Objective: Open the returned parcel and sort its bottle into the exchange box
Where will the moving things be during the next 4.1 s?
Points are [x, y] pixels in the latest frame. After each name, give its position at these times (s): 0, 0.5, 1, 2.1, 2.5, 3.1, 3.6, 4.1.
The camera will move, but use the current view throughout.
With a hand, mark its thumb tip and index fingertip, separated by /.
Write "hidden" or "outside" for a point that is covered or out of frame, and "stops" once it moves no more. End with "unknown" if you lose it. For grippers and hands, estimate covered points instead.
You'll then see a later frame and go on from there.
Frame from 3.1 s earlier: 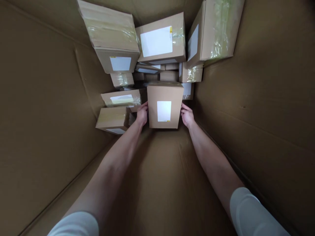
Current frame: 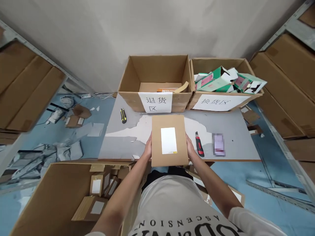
small cardboard parcel with white label: hidden [174, 138] [174, 139] [168, 134] [167, 135] stops

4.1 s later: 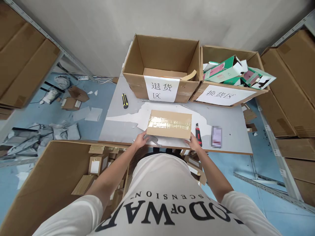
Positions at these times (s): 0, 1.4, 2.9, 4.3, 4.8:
left hand: [150, 136]/[151, 132] [149, 140]/[151, 127] [150, 132]/[148, 119] [152, 121]/[151, 118] [150, 139]/[150, 123]
right hand: [182, 140]/[184, 131] [182, 142]/[181, 130] [186, 132]/[184, 124] [185, 119]/[184, 120] [183, 140]/[181, 128]

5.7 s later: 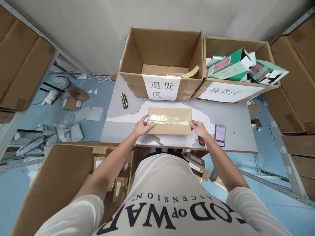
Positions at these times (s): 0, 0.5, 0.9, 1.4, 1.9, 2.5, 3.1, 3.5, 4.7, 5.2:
red and black utility knife: [201, 140] [201, 132] [205, 111] [159, 117] [178, 115] [209, 120] [199, 126] [201, 128] [201, 114] [195, 109]
left hand: [154, 125]/[148, 115] [155, 124]/[146, 119] [156, 123]/[150, 120] [156, 123]/[150, 120] [155, 123]/[149, 120] [156, 122]/[149, 114] [169, 134]/[168, 110] [169, 132]/[168, 110] [163, 134]/[152, 122] [151, 128]/[149, 124]
right hand: [188, 122]/[187, 125] [196, 137]/[202, 134] [201, 119]/[205, 110] [166, 119]/[156, 116] [187, 116]/[174, 116] [211, 126]/[209, 116] [200, 132]/[201, 122] [202, 134]/[201, 125] [200, 119]/[202, 112] [194, 112]/[194, 110]

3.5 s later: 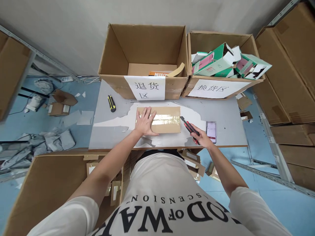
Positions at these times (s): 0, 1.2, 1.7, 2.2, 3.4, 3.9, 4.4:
red and black utility knife: [190, 128] [184, 116] [176, 112] [185, 129] [165, 102] [179, 115] [184, 141]
left hand: [158, 134]/[156, 112] [152, 137]/[139, 125] [139, 131]/[137, 127] [137, 114]/[136, 109] [153, 140]/[153, 139] [140, 133]/[141, 132] [144, 114]/[138, 109]
right hand: [191, 134]/[190, 124] [188, 119]/[190, 111] [182, 112]/[183, 109] [189, 125]/[189, 122] [170, 102]/[170, 99] [184, 114]/[183, 110] [185, 141]/[184, 136]

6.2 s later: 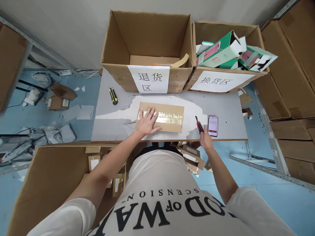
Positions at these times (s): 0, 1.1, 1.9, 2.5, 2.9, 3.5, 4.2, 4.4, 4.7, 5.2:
small cardboard parcel with white label: [160, 118] [160, 118] [160, 114] [161, 109] [162, 113] stops
red and black utility knife: [200, 127] [191, 133] stops
left hand: [162, 129]/[159, 114] [160, 140]/[158, 125] [153, 137]/[152, 117] [142, 128]/[144, 108] [138, 126]/[144, 109] [159, 123]/[154, 119] [152, 132]/[138, 109] [151, 131]/[137, 108] stops
right hand: [202, 132]/[205, 125] [169, 110]/[167, 108] [162, 121]/[159, 114] [167, 125]/[163, 124] [171, 139]/[163, 132] [171, 118]/[172, 117] unknown

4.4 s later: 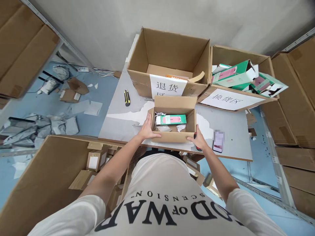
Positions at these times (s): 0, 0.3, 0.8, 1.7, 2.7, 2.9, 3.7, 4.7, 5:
green and pink product box: [171, 120] [171, 120] [173, 119] [180, 123] [177, 125] [177, 125] [176, 121] stops
left hand: [161, 137]/[151, 113] [161, 138]/[151, 114] [161, 136]/[151, 115] [162, 139]/[161, 127] [164, 135]/[160, 134] [163, 133]/[160, 133] [161, 130]/[158, 130] stops
right hand: [190, 136]/[200, 122] [178, 126]/[175, 119] [162, 124]/[157, 123] [178, 124]/[178, 119] [178, 126]/[177, 121] [177, 126]/[177, 120] [175, 124]/[175, 119] stops

